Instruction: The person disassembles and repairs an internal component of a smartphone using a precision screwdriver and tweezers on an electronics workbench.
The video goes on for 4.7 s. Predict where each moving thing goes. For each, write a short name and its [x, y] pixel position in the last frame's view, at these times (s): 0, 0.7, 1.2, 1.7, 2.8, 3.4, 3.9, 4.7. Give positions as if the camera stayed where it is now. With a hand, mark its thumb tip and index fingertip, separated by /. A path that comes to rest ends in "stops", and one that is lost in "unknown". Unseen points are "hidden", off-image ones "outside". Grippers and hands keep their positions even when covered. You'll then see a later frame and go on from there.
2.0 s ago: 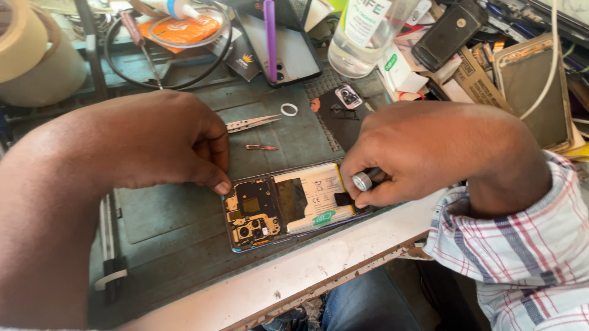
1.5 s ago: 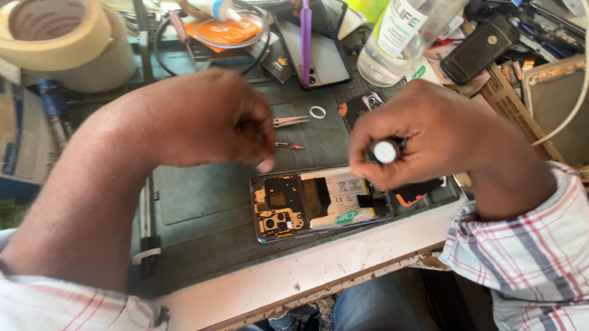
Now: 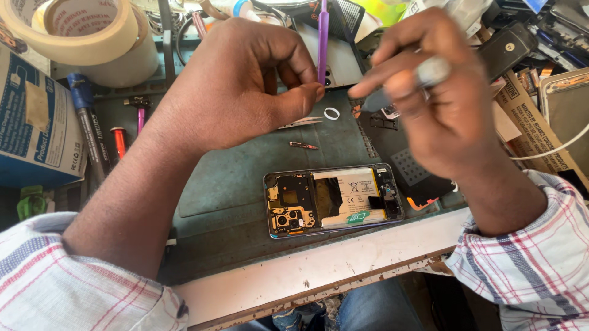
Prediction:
silver precision screwdriver: [412, 85] [406, 80] [399, 79] [399, 74] [387, 75] [385, 81] [377, 95] [320, 185]
tiny screw: hidden [329, 115] [327, 122] [330, 122] [331, 133] [334, 137] [324, 152] hidden
left hand: [314, 96]/[304, 93] [321, 118]/[316, 109] [319, 119]/[323, 119] [314, 124]/[324, 128] [316, 139]/[322, 141] [324, 146]/[324, 143] [269, 154]/[247, 139] [255, 184]/[231, 158]
right hand: [400, 79]/[372, 79] [412, 87]/[394, 71] [397, 90]/[397, 38] [391, 88]/[401, 23] [382, 94]/outside [375, 104]/[398, 6] [373, 114]/[392, 20] [313, 212]/[288, 148]

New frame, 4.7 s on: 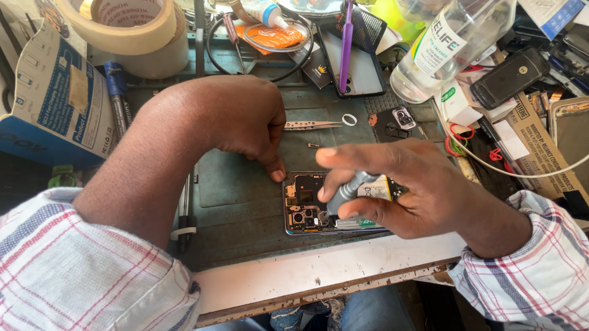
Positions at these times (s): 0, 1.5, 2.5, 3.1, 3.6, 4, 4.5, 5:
silver precision screwdriver: [349, 189] [344, 199] [338, 216] [337, 218] [338, 218] [339, 212] [338, 216] [394, 159]
right hand: [338, 215]/[323, 151] [342, 227]/[324, 175] [344, 242]/[321, 196] [345, 247]/[321, 199] [341, 247]/[320, 199] [345, 233]/[326, 194] [341, 241]/[321, 200] [384, 184]/[373, 117]

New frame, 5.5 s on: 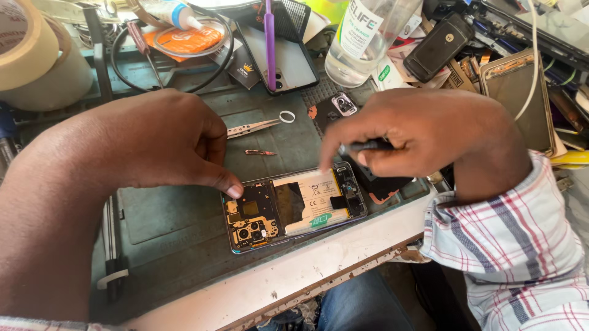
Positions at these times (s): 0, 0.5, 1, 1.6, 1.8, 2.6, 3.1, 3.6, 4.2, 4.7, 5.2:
silver precision screwdriver: [364, 147] [367, 183] [369, 196] [375, 189] [372, 191] [371, 197] [363, 202] [374, 187] [353, 210] [344, 164] [364, 145]
left hand: [235, 198]/[200, 177] [232, 192]/[206, 173] [232, 195]/[201, 174] [233, 195]/[204, 174] [232, 197]/[203, 174] [232, 195]/[204, 175] [233, 196]/[206, 174] [233, 195]/[204, 175] [233, 198]/[204, 177] [291, 170]/[296, 156] [296, 141]/[293, 136]
right hand: [361, 166]/[326, 167] [366, 205]/[364, 190] [381, 206]/[382, 189] [382, 200]/[375, 184] [382, 199]/[377, 185] [382, 203]/[375, 189] [376, 210]/[363, 193] [376, 199]/[365, 188] [372, 220]/[362, 199] [312, 174]/[323, 160] [316, 130]/[322, 121]

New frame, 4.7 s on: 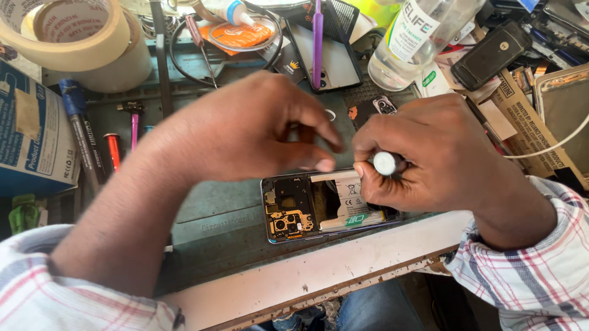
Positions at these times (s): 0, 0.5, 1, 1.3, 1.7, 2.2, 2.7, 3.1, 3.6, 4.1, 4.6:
silver precision screwdriver: [387, 164] [412, 145] [484, 79] [468, 51] [448, 67] [448, 68] [450, 60] [433, 75] [349, 189] [332, 213] [332, 215]
tiny screw: hidden hidden hidden hidden [357, 110] [355, 112] [353, 107] [351, 120] hidden hidden hidden
left hand: [334, 165]/[338, 152] [342, 136]/[339, 131] [335, 123]/[335, 123] [339, 119]/[340, 115] [340, 122]/[348, 119] [341, 122]/[345, 121] [342, 119]/[342, 122] [340, 134]/[339, 136] [292, 177]/[263, 155] [275, 185]/[258, 165] [273, 185]/[258, 166]
right hand: [353, 170]/[366, 158] [362, 127]/[370, 118] [521, 63]/[447, 66] [470, 63]/[447, 51] [417, 86]/outside [419, 85]/outside [410, 89]/outside [399, 103]/[476, 5] [340, 216]/[325, 181] [333, 237]/[317, 186] [334, 237]/[324, 190]

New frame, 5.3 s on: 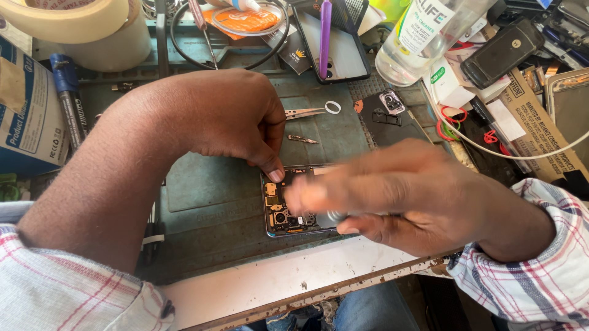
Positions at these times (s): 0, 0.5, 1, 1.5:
silver precision screwdriver: [330, 218] [341, 209] [343, 208] [340, 214]
right hand: [343, 237]/[317, 196] [350, 237]/[325, 189] [349, 236]/[324, 181] [347, 241]/[322, 193]

